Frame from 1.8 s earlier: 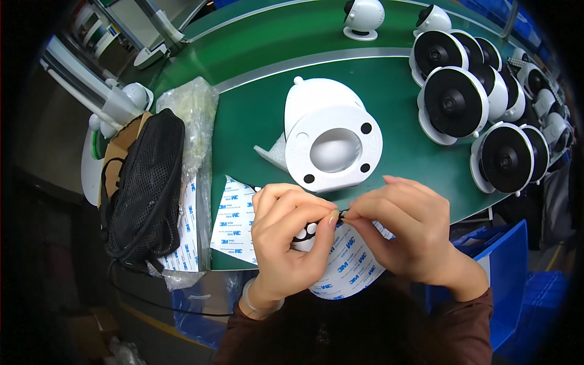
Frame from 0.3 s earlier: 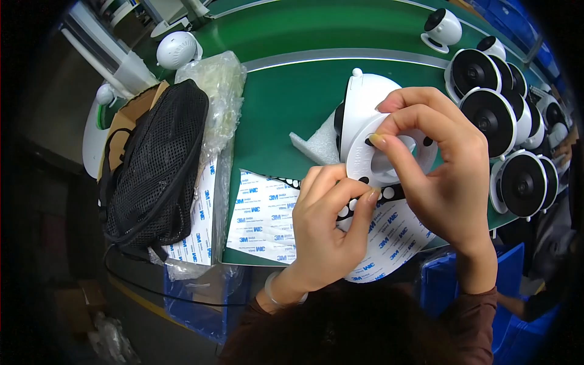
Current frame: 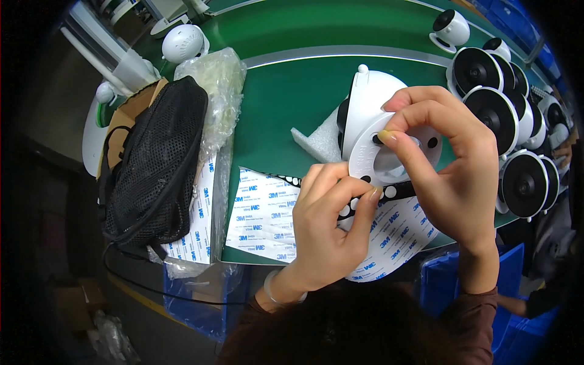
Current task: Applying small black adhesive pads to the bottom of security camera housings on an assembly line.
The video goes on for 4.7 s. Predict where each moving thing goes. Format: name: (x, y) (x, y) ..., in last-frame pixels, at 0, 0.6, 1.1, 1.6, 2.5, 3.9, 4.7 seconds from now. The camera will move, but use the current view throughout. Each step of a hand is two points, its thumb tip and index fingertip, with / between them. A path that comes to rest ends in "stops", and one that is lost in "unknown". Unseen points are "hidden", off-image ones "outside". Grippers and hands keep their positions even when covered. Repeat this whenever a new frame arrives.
white security camera with black face: (387, 126) (386, 126) (379, 125) (320, 2) (471, 36) stops
white security camera with black face: (184, 44) (184, 44) (184, 44) (184, 44) (241, 15) (391, 130) (374, 126)
3M adhesive pad sheet: (392, 234) (388, 233) (394, 231) (368, 239) (361, 230) (386, 247) (400, 259)
left hand: (372, 192)/(370, 193) (372, 191)/(369, 193) (369, 191)/(365, 194) (316, 217)/(316, 213) (313, 222)/(310, 223) (350, 216)/(353, 210) (374, 229)/(377, 223)
right hand: (395, 137)/(400, 131) (391, 140)/(396, 132) (383, 131)/(373, 113) outside (255, 44)/outside (416, 134)/(425, 105) (423, 229)/(419, 216)

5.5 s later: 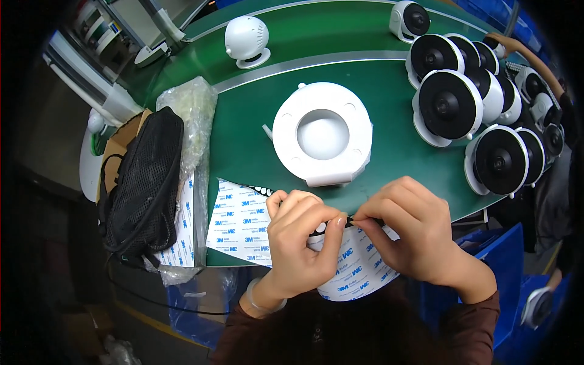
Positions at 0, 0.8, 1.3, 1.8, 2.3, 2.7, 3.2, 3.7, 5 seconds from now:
white security camera with black face: (322, 133) (338, 128) (346, 130) (346, 130) (340, 137) stops
3M adhesive pad sheet: (352, 260) (348, 239) (355, 231) (352, 233) (340, 262) (360, 264) (361, 261) (359, 262) (365, 237)
small round black pad: (349, 220) (313, 166) (334, 174) (332, 174) (320, 173) stops
small round black pad: hidden hidden hidden hidden hidden hidden (359, 218) (356, 218) (380, 157)
left hand: (336, 219)/(334, 224) (327, 195)/(327, 190) (338, 193)/(337, 192) (337, 194)/(336, 192) (317, 232)/(319, 222) (345, 229)/(347, 223) (341, 223)/(345, 220) (338, 223)/(342, 220) (344, 205)/(343, 204)
right hand: (367, 220)/(366, 213) (336, 167)/(335, 153) (344, 170)/(346, 162) (340, 170)/(342, 161) (385, 231)/(369, 212) (380, 228)/(377, 218) (375, 223)/(373, 216) (372, 224)/(370, 216) (387, 156)/(390, 154)

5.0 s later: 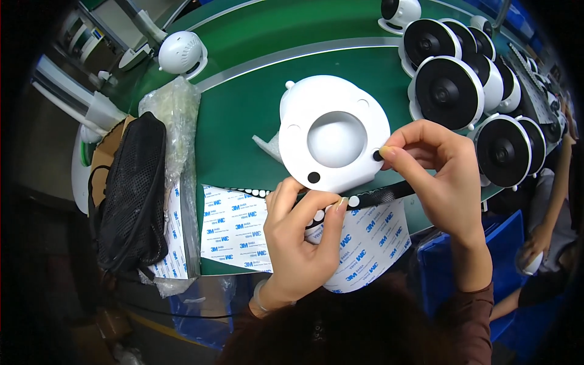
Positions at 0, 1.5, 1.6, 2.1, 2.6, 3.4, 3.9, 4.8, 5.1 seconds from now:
white security camera with black face: (182, 53) (182, 53) (182, 53) (182, 53) (182, 53) (182, 53) (312, 6) (388, 48) (388, 48)
3M adhesive pad sheet: (363, 239) (364, 269) (364, 267) (357, 238) (360, 240) (350, 251) (349, 263) (360, 270) (373, 271)
small round black pad: hidden (354, 226) (354, 224) (396, 186) (366, 110) (352, 110) stops
left hand: (339, 206)/(338, 205) (339, 229)/(340, 227) (340, 228)/(342, 226) (317, 213)/(317, 209) (334, 207)/(331, 204) (314, 220)/(313, 217) (316, 233)/(317, 230) (324, 231)/(327, 228) (341, 229)/(342, 222)
right hand: (384, 152)/(387, 149) (371, 229)/(372, 220) (371, 228)/(373, 218) (407, 174)/(410, 160) (373, 102)/(379, 101) (300, 11)/outside (305, 4)/outside (387, 238)/(381, 222) (384, 227)/(380, 218)

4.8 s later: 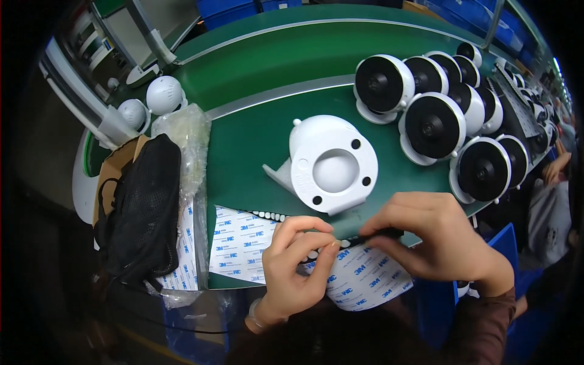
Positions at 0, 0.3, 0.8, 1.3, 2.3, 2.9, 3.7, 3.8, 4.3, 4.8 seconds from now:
white security camera with black face: (332, 164) (332, 164) (332, 164) (332, 164) (332, 164) (332, 164) (329, 162) (326, 163) (327, 162) (204, 67)
3M adhesive pad sheet: (363, 274) (374, 275) (350, 277) (365, 279) (348, 284) (350, 282) (352, 253) (351, 253) (351, 251) (328, 275)
small round black pad: hidden hidden hidden hidden (342, 245) (344, 246) (308, 166) (307, 168) (308, 164) hidden
left hand: (332, 242)/(334, 240) (346, 242)/(347, 236) (325, 230)/(326, 229) (338, 245)/(342, 241) (327, 245)/(330, 242) (328, 246)/(330, 241) (325, 220)/(326, 216) (325, 220)/(326, 216) (326, 223)/(327, 220) (299, 250)/(301, 247)
right hand: (385, 246)/(380, 232) (382, 239)/(379, 230) (355, 240)/(354, 231) (372, 247)/(370, 236) (359, 248)/(352, 240) (363, 247)/(356, 240) (320, 160)/(325, 157) (319, 161)/(324, 158) (311, 161)/(309, 142) (199, 65)/(197, 57)

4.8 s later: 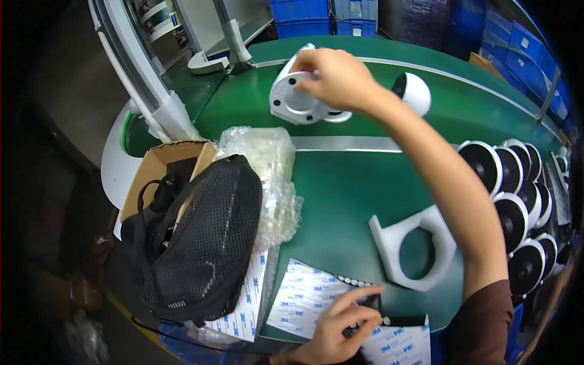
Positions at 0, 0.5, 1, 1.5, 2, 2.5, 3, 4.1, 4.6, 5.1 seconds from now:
white security camera with black face: (301, 89) (288, 94) (332, 94) stops
white security camera with black face: (290, 130) (290, 130) (364, 96) (480, 216) (439, 245) (441, 263) stops
3M adhesive pad sheet: (394, 345) (384, 337) (393, 338) (397, 346) (414, 330) (421, 343) (425, 351) (416, 356) (414, 357) (391, 342)
small round black pad: hidden hidden hidden hidden hidden hidden hidden (424, 326) (424, 325) (441, 310)
left hand: (371, 319)/(375, 318) (369, 318)/(371, 319) (371, 318)/(375, 319) (372, 317)/(373, 315) (395, 301)/(397, 300) (398, 315)/(400, 314) (417, 327)/(421, 322) (415, 326)/(416, 328) (412, 327)/(415, 329) (383, 311)/(381, 309)
right hand: (302, 88)/(299, 76) (317, 115)/(310, 112) (355, 106)/(362, 64) (449, 180)/(451, 131) (438, 205)/(435, 201) (452, 313)/(462, 299) (445, 331)/(454, 324) (431, 328)/(438, 324) (431, 328)/(439, 324) (448, 317)/(455, 312)

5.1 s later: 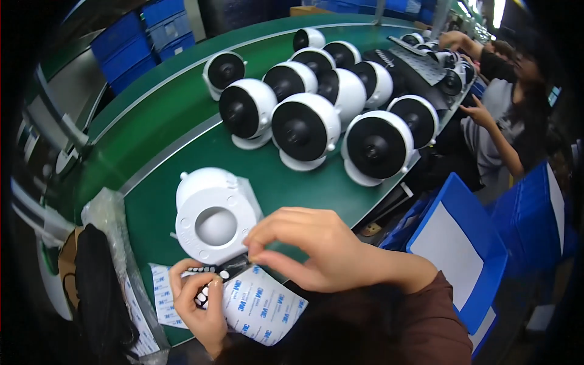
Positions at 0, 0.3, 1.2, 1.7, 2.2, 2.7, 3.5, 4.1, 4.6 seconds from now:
3M adhesive pad sheet: (255, 306) (271, 289) (268, 294) (275, 307) (284, 307) (283, 310) (278, 308) (270, 291) (267, 301)
small round black pad: (248, 256) (236, 241) (222, 247) (214, 250) stops
small round black pad: hidden hidden hidden hidden hidden (269, 276) (264, 248) (261, 227) (264, 230)
left hand: (217, 282)/(214, 281) (237, 265)/(234, 261) (236, 269)/(233, 264) (244, 291)/(246, 280) (261, 283)/(259, 281) (257, 280)/(258, 282) (247, 276)/(247, 276) (242, 266)/(241, 265) (235, 281)/(232, 278)
right hand: (261, 260)/(257, 252) (248, 238)/(243, 230) (235, 240)/(233, 236) (282, 272)/(269, 264) (288, 271)/(277, 268) (286, 270)/(277, 266) (276, 270)/(271, 264) (265, 227)/(268, 222) (271, 222)/(271, 210)

